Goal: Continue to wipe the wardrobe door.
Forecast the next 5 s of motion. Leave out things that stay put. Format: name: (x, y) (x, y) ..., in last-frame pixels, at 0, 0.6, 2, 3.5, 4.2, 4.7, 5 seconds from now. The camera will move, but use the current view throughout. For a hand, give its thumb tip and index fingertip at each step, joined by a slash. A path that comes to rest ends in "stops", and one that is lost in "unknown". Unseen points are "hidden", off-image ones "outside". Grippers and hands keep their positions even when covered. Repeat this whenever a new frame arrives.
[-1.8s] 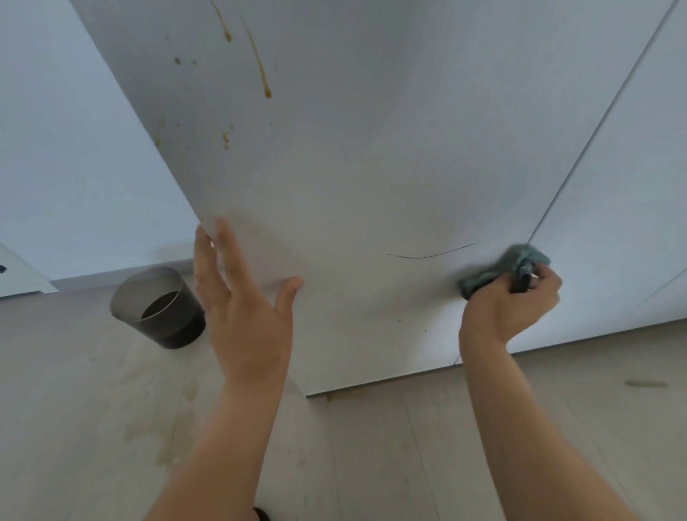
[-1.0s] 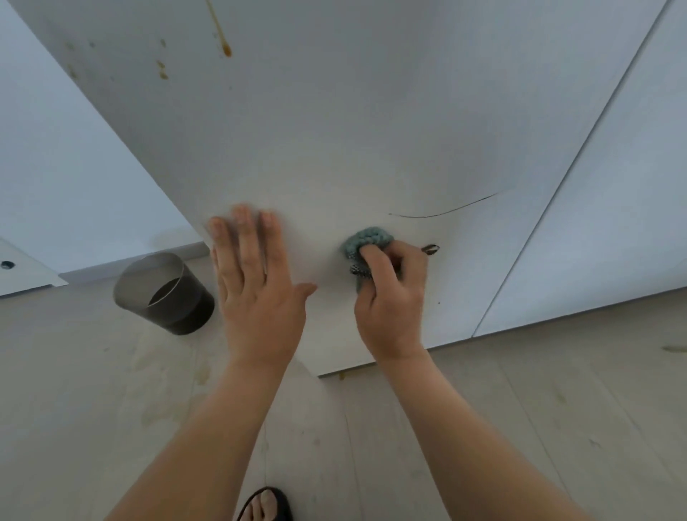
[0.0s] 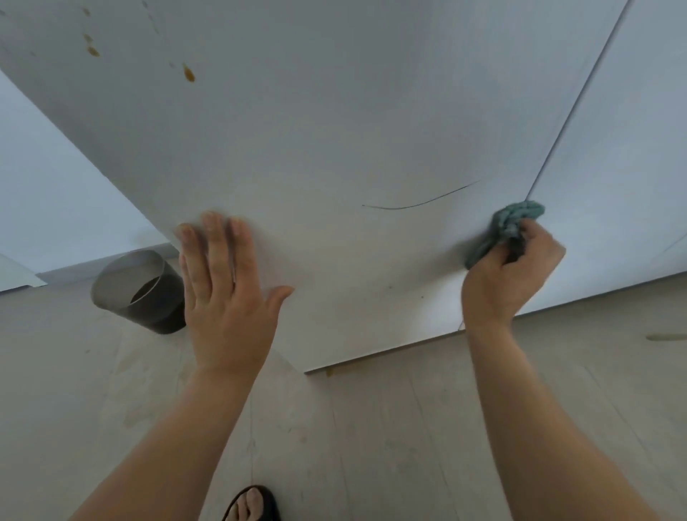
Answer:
green cleaning rag: (507, 229) (427, 268) (480, 277) (429, 327) (418, 317) (354, 336) (356, 337)
left hand: (292, 277)/(223, 219) (292, 286)/(234, 237) (287, 299)/(252, 261) (295, 314)/(265, 275) stops
right hand: (504, 250)/(511, 227) (427, 288)/(429, 263) (475, 296)/(483, 277) (426, 341)/(427, 326) (411, 338)/(413, 319) (354, 356)/(352, 338) (354, 354)/(354, 340)

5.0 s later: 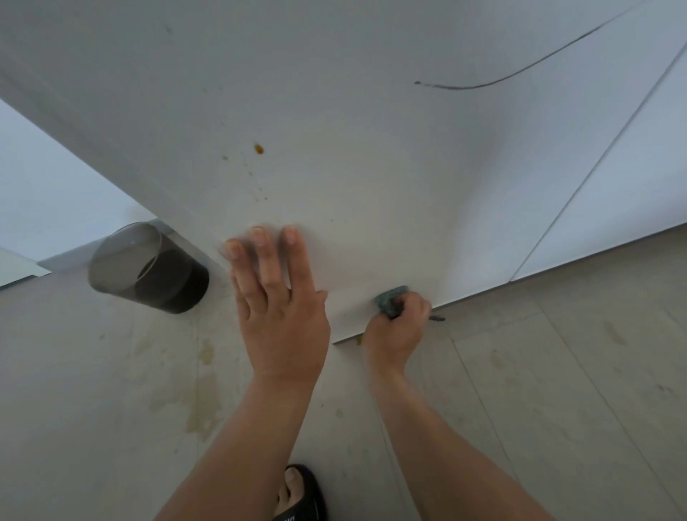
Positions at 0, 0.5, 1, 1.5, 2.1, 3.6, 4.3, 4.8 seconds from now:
green cleaning rag: (391, 301) (515, 273) (450, 298) (374, 332) (275, 274) hidden hidden hidden
left hand: (317, 281)/(272, 232) (317, 298)/(287, 248) (301, 294)/(285, 252) (284, 307)/(286, 257) unknown
right hand: (389, 321)/(389, 305) (510, 297)/(513, 279) (443, 312)/(444, 299) (378, 338)/(379, 328) (292, 265)/(272, 196) unknown

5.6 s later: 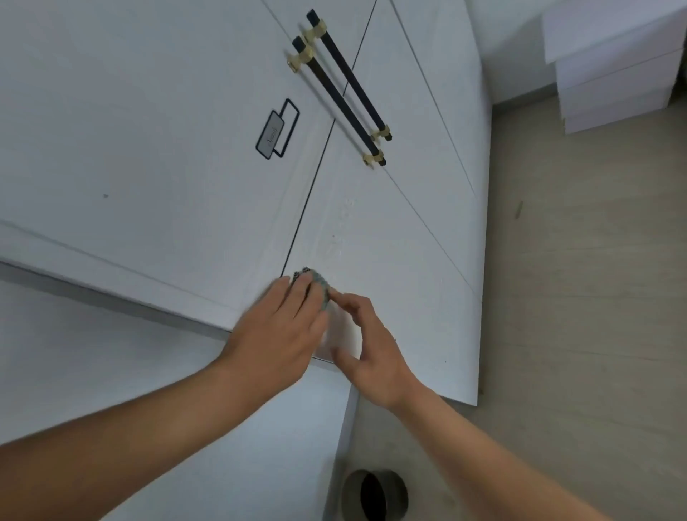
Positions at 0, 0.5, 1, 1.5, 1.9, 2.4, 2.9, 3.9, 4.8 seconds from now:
green cleaning rag: (315, 288) (358, 281) (370, 303) (390, 326) (399, 336) (409, 333) (431, 356) (446, 364) (464, 376)
left hand: (296, 325)/(295, 308) (360, 315)/(364, 272) (365, 329)/(363, 289) (386, 352)/(384, 315) (397, 359)/(393, 324) (410, 351)/(402, 319) (428, 375)/(425, 345) (447, 382)/(442, 354) (485, 392)/(453, 368)
right hand: (332, 344)/(338, 297) (413, 357)/(409, 332) (402, 386)/(396, 355) (396, 381)/(389, 357) (421, 389)/(417, 365) (423, 388)/(421, 371) (426, 388)/(432, 365) (443, 396)/(448, 371) (462, 401)/(459, 382)

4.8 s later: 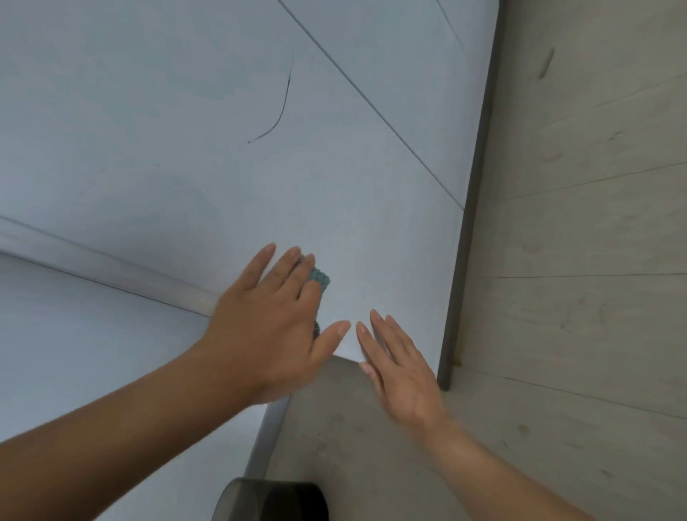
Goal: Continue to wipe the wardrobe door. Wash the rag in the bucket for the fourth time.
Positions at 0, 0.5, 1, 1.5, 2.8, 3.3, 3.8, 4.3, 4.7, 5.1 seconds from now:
green cleaning rag: (318, 286) (321, 308) (335, 320) (398, 331) (475, 399) (526, 305) (489, 234) (464, 276) (461, 312) (465, 334)
left hand: (348, 318)/(315, 277) (307, 325)/(305, 296) (319, 329)/(320, 281) (395, 352)/(403, 298) (457, 402)/(465, 396) (395, 385)/(352, 398) (356, 355)/(307, 349) (363, 361)/(321, 354) (362, 361)/(310, 353) (342, 366)/(308, 346)
right hand: (365, 361)/(362, 323) (365, 359)/(363, 323) (365, 359)/(362, 325) (402, 383)/(431, 354) (492, 376)/(495, 384) (529, 294)/(529, 297) (497, 270)/(505, 252) (475, 301)/(467, 277) (465, 348)/(460, 319) (459, 360)/(463, 340)

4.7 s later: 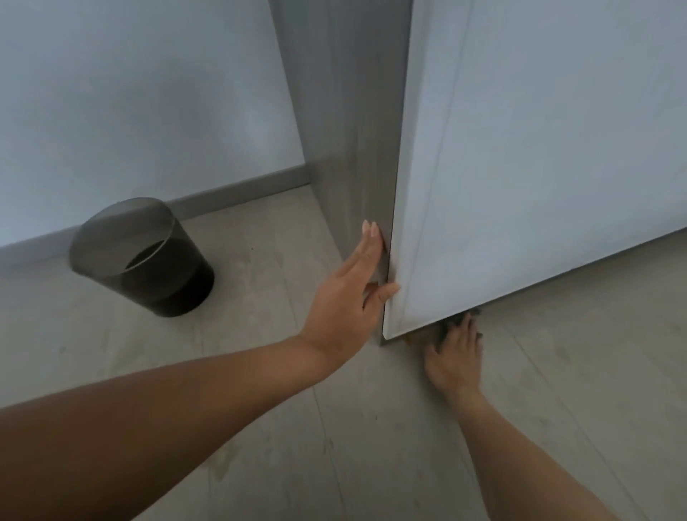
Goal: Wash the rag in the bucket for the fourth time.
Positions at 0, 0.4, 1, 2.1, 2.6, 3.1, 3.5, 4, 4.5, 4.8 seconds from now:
green cleaning rag: (459, 321) (443, 336) (396, 348) (134, 251) (166, 257) (147, 271) (113, 242) (121, 216) (102, 245) (107, 248)
left hand: (394, 279)/(365, 216) (377, 263)/(368, 207) (400, 234)/(351, 168) (91, 252)/(92, 226) (94, 260)/(85, 231) (101, 257)/(85, 226) (98, 251)/(101, 214) (113, 228)/(114, 231) (100, 242)/(113, 227) (98, 248)/(115, 233)
right hand: (429, 343)/(450, 322) (417, 345)/(433, 335) (393, 379)/(397, 355) (130, 251)/(133, 246) (169, 276)/(181, 266) (153, 274)/(157, 272) (113, 232)/(100, 228) (122, 201)/(135, 191) (77, 196)/(100, 212) (107, 198)/(100, 226)

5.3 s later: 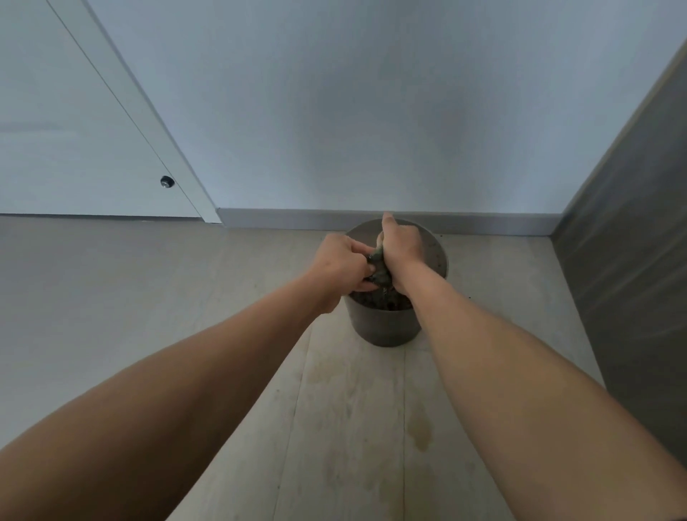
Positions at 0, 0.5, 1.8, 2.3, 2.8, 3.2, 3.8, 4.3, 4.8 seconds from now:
green cleaning rag: (378, 269) (379, 262) (392, 260) (394, 266) (390, 270) (396, 265) (399, 256) (419, 267) (388, 279)
left hand: (368, 271)/(387, 264) (348, 264)/(370, 252) (396, 257)/(389, 257) (389, 260)/(390, 272) (379, 265)/(377, 276) (377, 260)/(377, 270) (363, 235)/(388, 233) (382, 271)/(412, 208) (376, 267)/(374, 276)
right hand: (388, 217)/(380, 247) (382, 217)/(367, 239) (390, 241)/(384, 244) (398, 238)/(393, 246) (392, 256)/(385, 255) (400, 235)/(398, 243) (394, 237)/(379, 244) (399, 262)/(396, 263) (390, 256)/(396, 260)

